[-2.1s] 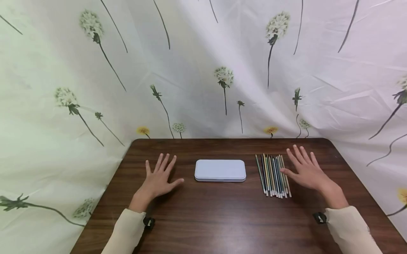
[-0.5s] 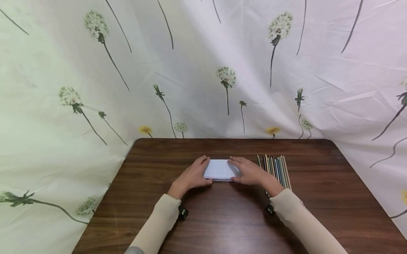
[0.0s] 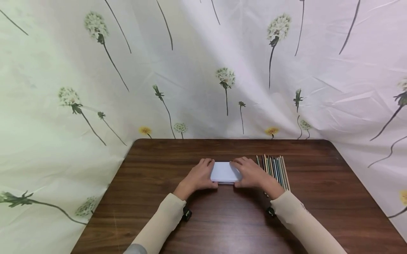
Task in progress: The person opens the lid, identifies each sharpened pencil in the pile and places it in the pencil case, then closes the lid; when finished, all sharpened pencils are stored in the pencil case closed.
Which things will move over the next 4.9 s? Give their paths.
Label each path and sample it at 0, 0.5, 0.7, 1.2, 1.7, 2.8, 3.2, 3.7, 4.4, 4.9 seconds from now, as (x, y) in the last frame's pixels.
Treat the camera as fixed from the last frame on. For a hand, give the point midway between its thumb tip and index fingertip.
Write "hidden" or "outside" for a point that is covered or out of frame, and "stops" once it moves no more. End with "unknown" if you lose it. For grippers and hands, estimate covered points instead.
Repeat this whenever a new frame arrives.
pale blue pencil case: (225, 173) (225, 173) (225, 173) (225, 172) (227, 171) (227, 165) stops
left hand: (207, 171) (207, 172) (208, 172) (207, 170) (199, 168) stops
right hand: (224, 173) (223, 173) (223, 172) (225, 170) (228, 160) (240, 146) (241, 146) (250, 144) (276, 159) (276, 170)

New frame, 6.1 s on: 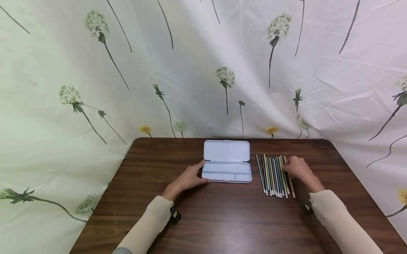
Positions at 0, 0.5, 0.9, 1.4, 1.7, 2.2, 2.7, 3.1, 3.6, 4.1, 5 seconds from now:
light green pencil: (284, 175) (285, 175) (286, 173) (281, 164) (274, 160) (256, 157) (246, 154) (235, 156) (231, 162) (228, 167) (226, 170)
right hand: (278, 170) (277, 170) (277, 169) (270, 161) (261, 156) (243, 155) (234, 154) (226, 155) (220, 161) (216, 167) (215, 169)

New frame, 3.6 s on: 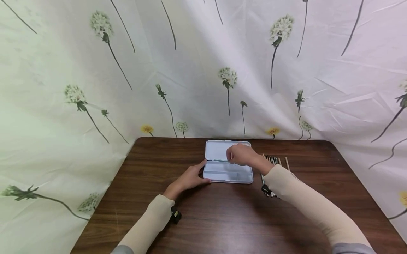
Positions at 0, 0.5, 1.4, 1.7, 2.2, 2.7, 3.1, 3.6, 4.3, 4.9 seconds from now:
light green pencil: (233, 162) (230, 168) (227, 170) stops
right hand: (222, 162) (218, 167) (216, 169) (222, 166) (243, 159) (265, 160) (272, 167) (272, 172) stops

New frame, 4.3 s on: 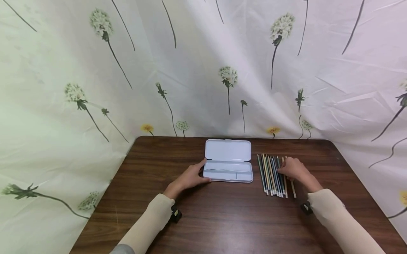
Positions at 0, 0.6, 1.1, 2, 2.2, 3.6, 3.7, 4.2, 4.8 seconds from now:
teal green pencil: (281, 175) (282, 174) (277, 165) (260, 158) (258, 157) (230, 161) (230, 163) (229, 167) (228, 170)
right hand: (273, 172) (272, 171) (266, 163) (249, 156) (246, 155) (223, 161) (223, 163) (220, 167) (219, 168)

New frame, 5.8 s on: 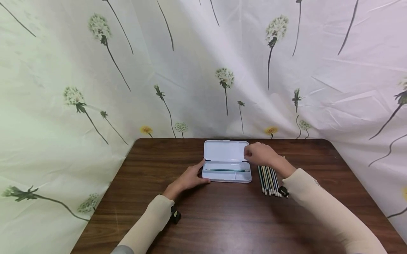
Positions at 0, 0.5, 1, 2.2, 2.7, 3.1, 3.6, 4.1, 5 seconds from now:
white and dark striped pencil: hidden hidden hidden (275, 177) (276, 176) (275, 169) (262, 161) (240, 157) (227, 162)
right hand: (237, 158) (256, 158) (264, 165) (267, 171) (265, 171) (266, 164) (247, 157) (229, 156) (216, 162)

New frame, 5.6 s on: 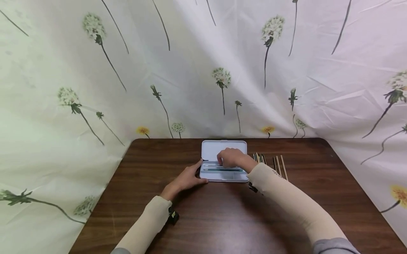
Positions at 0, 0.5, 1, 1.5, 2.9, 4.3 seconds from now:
right hand: (214, 165) (214, 166) (214, 166) (218, 161) (257, 165) (262, 170)

